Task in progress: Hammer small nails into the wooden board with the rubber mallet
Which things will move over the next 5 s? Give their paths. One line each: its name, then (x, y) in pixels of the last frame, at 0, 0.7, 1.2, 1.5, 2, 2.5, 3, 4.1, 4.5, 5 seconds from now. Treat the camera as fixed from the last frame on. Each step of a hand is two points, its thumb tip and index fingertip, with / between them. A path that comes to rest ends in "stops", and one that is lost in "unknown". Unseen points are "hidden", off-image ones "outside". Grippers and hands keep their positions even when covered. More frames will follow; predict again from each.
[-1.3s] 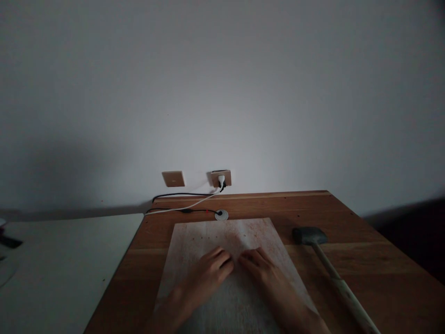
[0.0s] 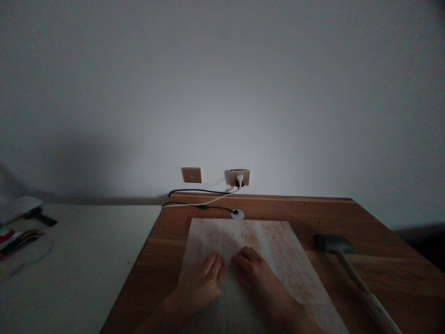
rubber mallet: (350, 271) (350, 271) (350, 271) (350, 271) (350, 271) (350, 271) (351, 273) (338, 267) (310, 256) (303, 256)
left hand: (217, 272)/(222, 264) (216, 270)/(220, 268) (205, 281)/(212, 275) (206, 278)/(222, 271) (273, 252)/(279, 252) (269, 233)/(275, 234) (270, 235)/(278, 236) (270, 237)/(277, 232) (271, 235)/(276, 238) (271, 237)/(276, 236)
right hand: (243, 269)/(229, 272) (243, 273)/(230, 277) (243, 277)/(231, 281) (261, 264)/(252, 267) (275, 243)/(274, 250) (337, 266)/(325, 258) (354, 287)/(354, 276) (349, 282)/(340, 274) (321, 278)/(312, 258) (316, 285)/(308, 258)

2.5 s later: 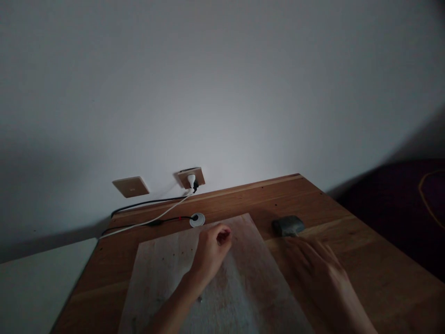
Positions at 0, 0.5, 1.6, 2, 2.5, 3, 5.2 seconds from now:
rubber mallet: (293, 236) (305, 253) (295, 250) (269, 251) (264, 252) (265, 255) hidden
right hand: (292, 257)/(282, 250) (308, 269)/(308, 254) (304, 266)/(297, 257) (280, 275)/(272, 252) (276, 285)/(268, 253) (277, 287)/(267, 253) unknown

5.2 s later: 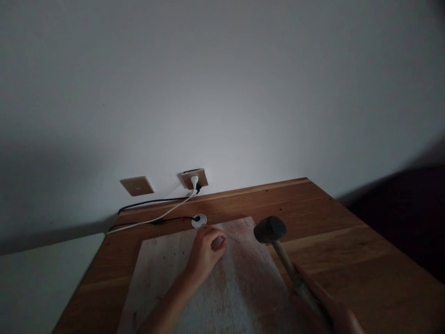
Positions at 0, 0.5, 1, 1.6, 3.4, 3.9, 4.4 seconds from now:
rubber mallet: hidden hidden hidden (250, 259) (262, 263) (261, 262) (259, 262)
left hand: (222, 240)/(227, 241) (222, 241)/(225, 241) (221, 243)/(226, 242) (219, 246)/(226, 242) (190, 278)/(203, 271) unknown

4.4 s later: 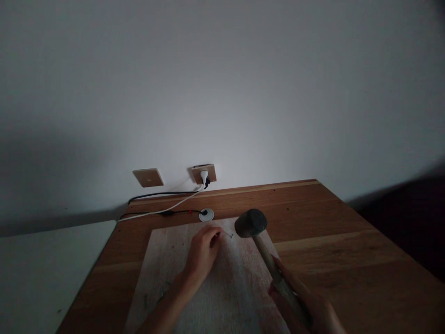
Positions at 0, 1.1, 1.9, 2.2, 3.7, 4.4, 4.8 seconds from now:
rubber mallet: (266, 257) hidden (244, 258) stops
left hand: (218, 235)/(225, 233) (219, 239)/(223, 240) (216, 244)/(220, 244) stops

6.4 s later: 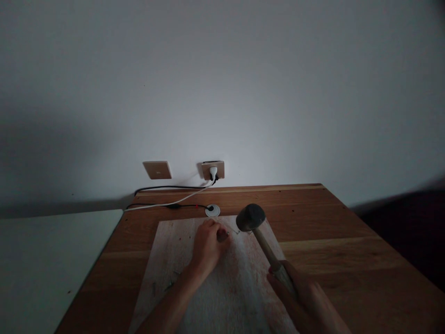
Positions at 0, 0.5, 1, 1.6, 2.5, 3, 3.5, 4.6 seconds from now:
rubber mallet: (267, 250) (263, 251) (259, 251) (261, 249) (263, 252) (261, 252) (242, 251) (237, 254)
left hand: (227, 237)/(227, 236) (168, 288)/(185, 275) (179, 280)/(189, 283) (214, 233)/(220, 234) (215, 233)/(219, 233) (216, 234)/(219, 236) (215, 237)/(215, 222) (210, 240)/(212, 216)

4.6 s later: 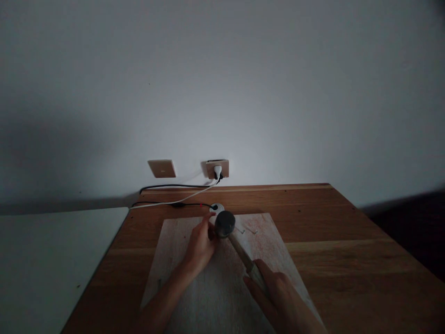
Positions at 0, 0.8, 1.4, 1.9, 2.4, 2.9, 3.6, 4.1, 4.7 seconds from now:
rubber mallet: (242, 253) (257, 248) (254, 254) (251, 251) (251, 250) (250, 252) (236, 251) (231, 252) (230, 253)
left hand: (215, 239)/(217, 215) (219, 236)/(219, 216) (177, 270)/(191, 259) (182, 267)/(191, 270) (207, 233)/(212, 231) (207, 236)/(215, 234) (206, 238)/(209, 218) (206, 240)/(208, 217) (206, 238)/(205, 214)
right hand: (248, 277)/(245, 275) (257, 269)/(256, 277) (255, 278)/(255, 283) (251, 276)/(251, 280) (252, 276)/(252, 277) (251, 277)/(251, 284) (240, 273)/(238, 274) (236, 272)/(234, 269) (235, 275)/(233, 270)

